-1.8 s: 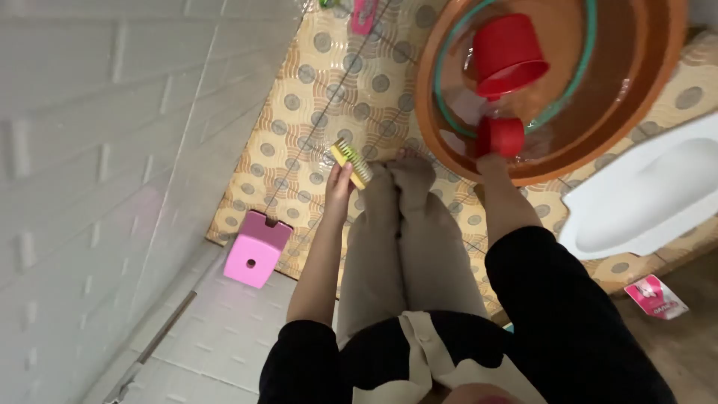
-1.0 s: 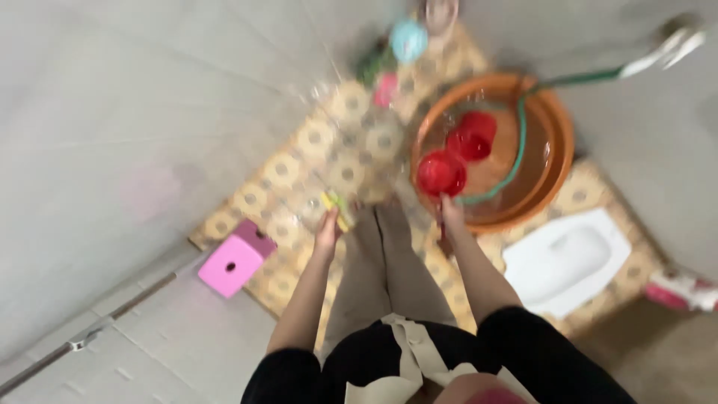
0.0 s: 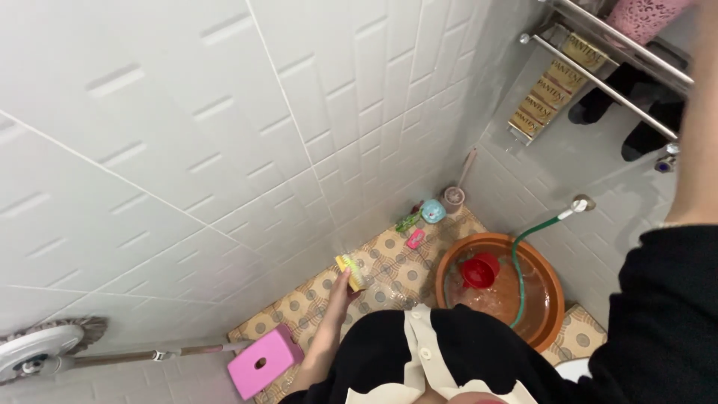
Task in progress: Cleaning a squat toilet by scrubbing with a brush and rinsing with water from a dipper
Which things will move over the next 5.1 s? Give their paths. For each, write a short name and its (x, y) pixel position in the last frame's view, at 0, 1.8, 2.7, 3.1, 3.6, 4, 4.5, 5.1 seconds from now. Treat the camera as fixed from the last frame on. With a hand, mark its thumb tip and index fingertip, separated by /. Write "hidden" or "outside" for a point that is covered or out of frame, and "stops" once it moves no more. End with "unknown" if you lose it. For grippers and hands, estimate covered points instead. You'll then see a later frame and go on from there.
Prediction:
small red water dipper: hidden (453, 63) (426, 59) (451, 185) (469, 274) (522, 343) (495, 314) (488, 309)
yellow scrub brush: (350, 273) (313, 350) (327, 351) (314, 350) (308, 348) (378, 297) (394, 260) (393, 281)
left hand: (347, 265)/(352, 268) (307, 356)/(315, 352) (319, 357)/(327, 354) (306, 359)/(314, 356) (303, 351)/(313, 349) (389, 294)/(381, 291) (408, 247)/(399, 251) (410, 275)/(395, 271)
right hand: outside/(585, 18) (484, 67)/(490, 77) (444, 146)/(449, 158) (451, 107)/(455, 118) (485, 291)/(491, 300) (527, 356)/(527, 365) (499, 328)/(500, 334) (479, 318)/(483, 322)

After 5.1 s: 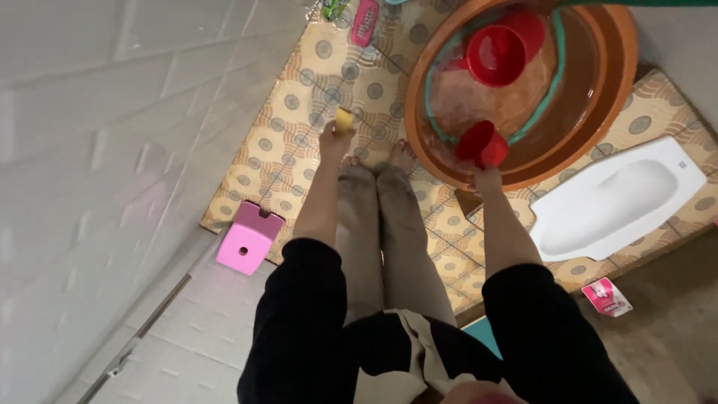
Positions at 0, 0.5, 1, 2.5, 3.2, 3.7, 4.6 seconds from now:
small red water dipper: (481, 146) (490, 141) (479, 141) (330, 100) (337, 135) (335, 86) (323, 79)
yellow scrub brush: (343, 120) (395, 20) (415, 22) (415, 22) (415, 22) (407, 17) (408, 7)
left hand: (358, 129)/(337, 122) (404, 27)/(381, 12) (406, 102)/(403, 112) (336, 118)/(342, 109) (353, 150)/(353, 158) (350, 102)/(348, 114) (341, 98)/(338, 108)
right hand: (466, 168)/(474, 164) (470, 181)/(473, 187) (479, 164)/(480, 175) (358, 69)/(359, 74) (402, 78)/(401, 67) (399, 7)/outside (391, 24)/(420, 9)

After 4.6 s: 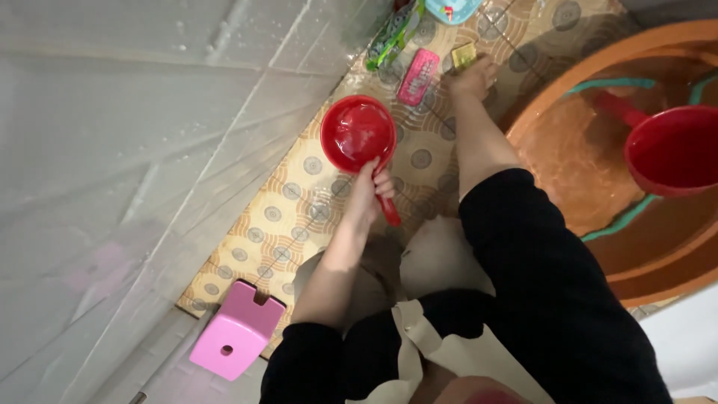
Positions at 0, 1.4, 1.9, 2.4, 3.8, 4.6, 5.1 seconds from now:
small red water dipper: (359, 135) (368, 120) (375, 119) (369, 159) outside outside outside
yellow scrub brush: (463, 57) hidden hidden outside stops
pink scrub brush: (418, 77) (419, 43) (420, 35) stops
left hand: (380, 159)/(376, 172) (388, 145)/(402, 142) (392, 144)/(407, 142) (388, 176)/(394, 190) outside outside outside
right hand: (442, 75)/(481, 59) (426, 42)/(441, 30) unknown

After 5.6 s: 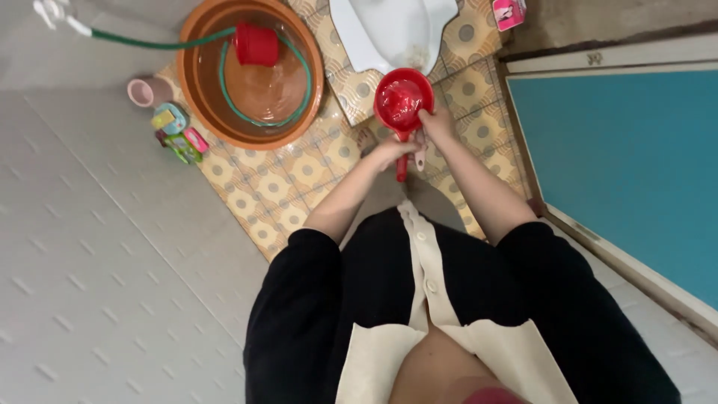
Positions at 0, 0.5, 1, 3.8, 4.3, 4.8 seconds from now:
small red water dipper: (404, 102) (425, 17) (442, 37) (439, 16) (440, 34) (367, 33)
pink-handled toilet brush: (420, 137) (382, 111) (368, 90) (385, 84) (357, 83) (351, 76)
left hand: (423, 145)/(418, 138) (383, 133)/(381, 126) (357, 102)/(368, 103) (390, 103)/(396, 95) (361, 103)/(370, 103) (357, 69)/(365, 69)
right hand: (416, 110)/(420, 117) (447, 47)/(445, 51) (454, 67)/(455, 60) (447, 40)/(443, 24) (445, 57)/(436, 61) (375, 58)/(374, 62)

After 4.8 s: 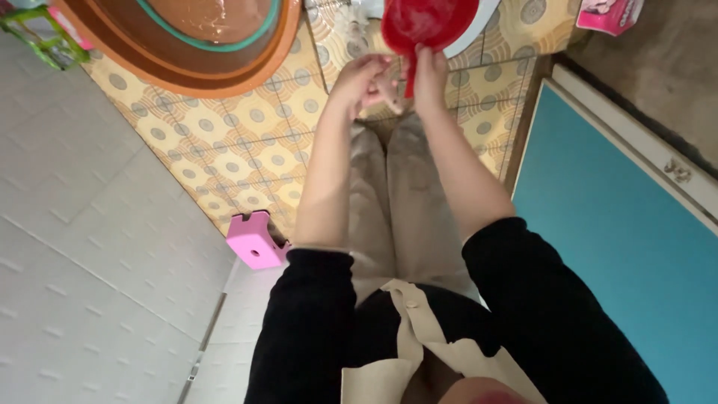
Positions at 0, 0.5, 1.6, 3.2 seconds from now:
small red water dipper: (429, 22) outside (396, 38) (388, 121)
pink-handled toilet brush: (374, 70) (357, 41) (346, 66) (340, 204)
left hand: (387, 64)/(398, 63) (378, 16)/(375, 25) (359, 59)/(363, 63) (352, 204)/(363, 200)
right hand: (419, 48)/(414, 55) (380, 4)/(378, 12) (402, 51)/(406, 63) unknown

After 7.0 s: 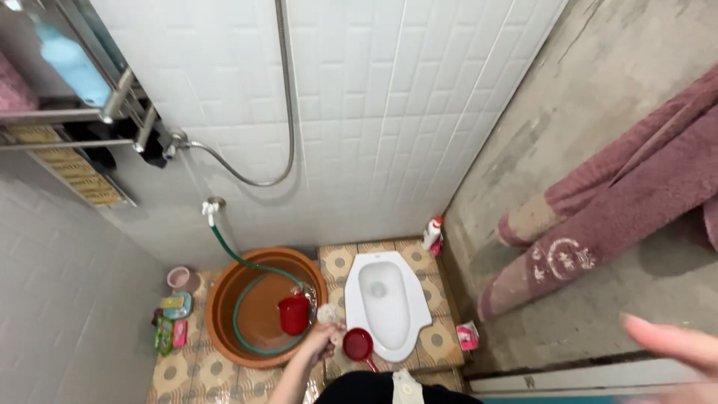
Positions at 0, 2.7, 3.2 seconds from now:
pink-handled toilet brush: (332, 328) (352, 336) (349, 344)
left hand: (337, 334)/(345, 327) (365, 340)/(371, 341) (360, 345)/(366, 348)

